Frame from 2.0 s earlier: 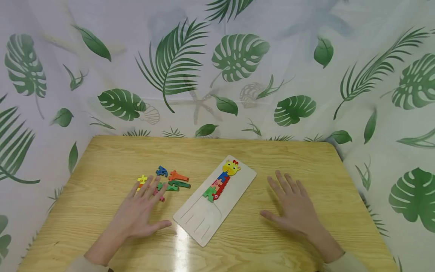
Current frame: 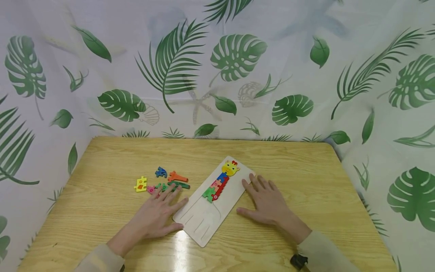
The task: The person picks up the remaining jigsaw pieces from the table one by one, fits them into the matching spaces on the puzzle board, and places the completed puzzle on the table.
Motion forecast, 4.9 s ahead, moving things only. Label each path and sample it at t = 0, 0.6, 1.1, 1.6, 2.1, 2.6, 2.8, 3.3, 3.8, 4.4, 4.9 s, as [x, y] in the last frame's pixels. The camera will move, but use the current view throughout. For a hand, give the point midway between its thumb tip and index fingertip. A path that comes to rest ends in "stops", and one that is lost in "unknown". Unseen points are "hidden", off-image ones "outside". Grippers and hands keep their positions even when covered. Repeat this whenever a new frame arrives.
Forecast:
wooden giraffe puzzle board: [216, 199] [216, 198] [217, 197] [218, 196] [219, 195] [219, 194] [220, 193] [221, 191] [222, 190] [223, 187] [223, 184]
left hand: [195, 205] [197, 207] [199, 208] [202, 210] [203, 211] [207, 212] [208, 211] [210, 211] [212, 210] [215, 208] [216, 206]

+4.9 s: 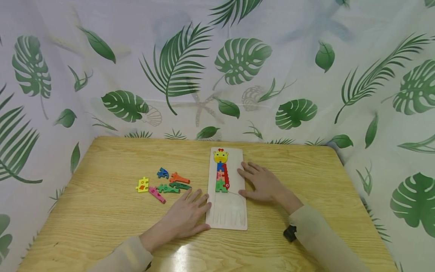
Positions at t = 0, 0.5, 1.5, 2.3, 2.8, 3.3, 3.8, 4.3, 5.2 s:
left hand: [218, 208] [219, 207] [220, 203] [220, 203] [215, 201] [202, 197] [188, 192] [174, 187] [157, 179]
right hand: [243, 177] [244, 180] [246, 185] [247, 190] stops

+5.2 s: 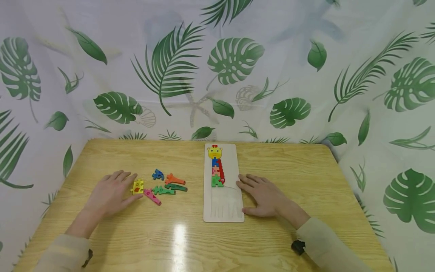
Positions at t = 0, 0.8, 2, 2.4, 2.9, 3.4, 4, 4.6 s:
left hand: [152, 181] [151, 183] [151, 183] [149, 184] [147, 185] [143, 188] stops

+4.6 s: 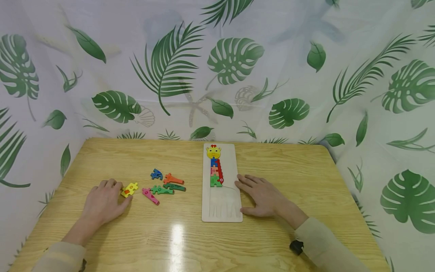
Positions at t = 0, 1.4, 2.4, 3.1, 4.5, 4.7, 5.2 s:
yellow jigsaw piece: [130, 190] [130, 192] [137, 190] [149, 190] [181, 188] [185, 189] [190, 193]
left hand: [140, 187] [142, 188] [148, 186] [160, 186] [188, 184] [192, 185] [197, 188]

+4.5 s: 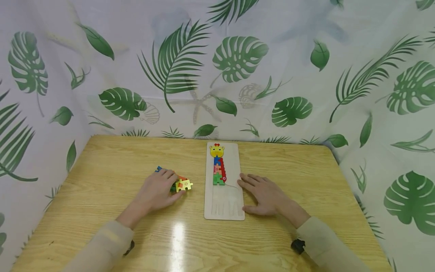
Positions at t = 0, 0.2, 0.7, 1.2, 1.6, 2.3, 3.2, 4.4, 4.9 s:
yellow jigsaw piece: [184, 185] [188, 187] [192, 191] [197, 192] [202, 192] [207, 192] [214, 188] [221, 187] [221, 187]
left hand: [191, 182] [195, 183] [200, 186] [204, 186] [209, 186] [214, 186] [220, 183] [225, 182] [225, 182]

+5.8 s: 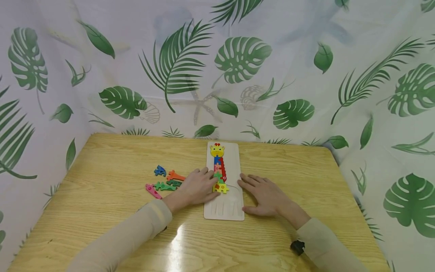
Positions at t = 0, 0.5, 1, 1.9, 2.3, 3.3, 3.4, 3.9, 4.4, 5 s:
left hand: [224, 184] [224, 183] [224, 183] [215, 184] [211, 184] [187, 175] [185, 175] [182, 171] [178, 170] [174, 169]

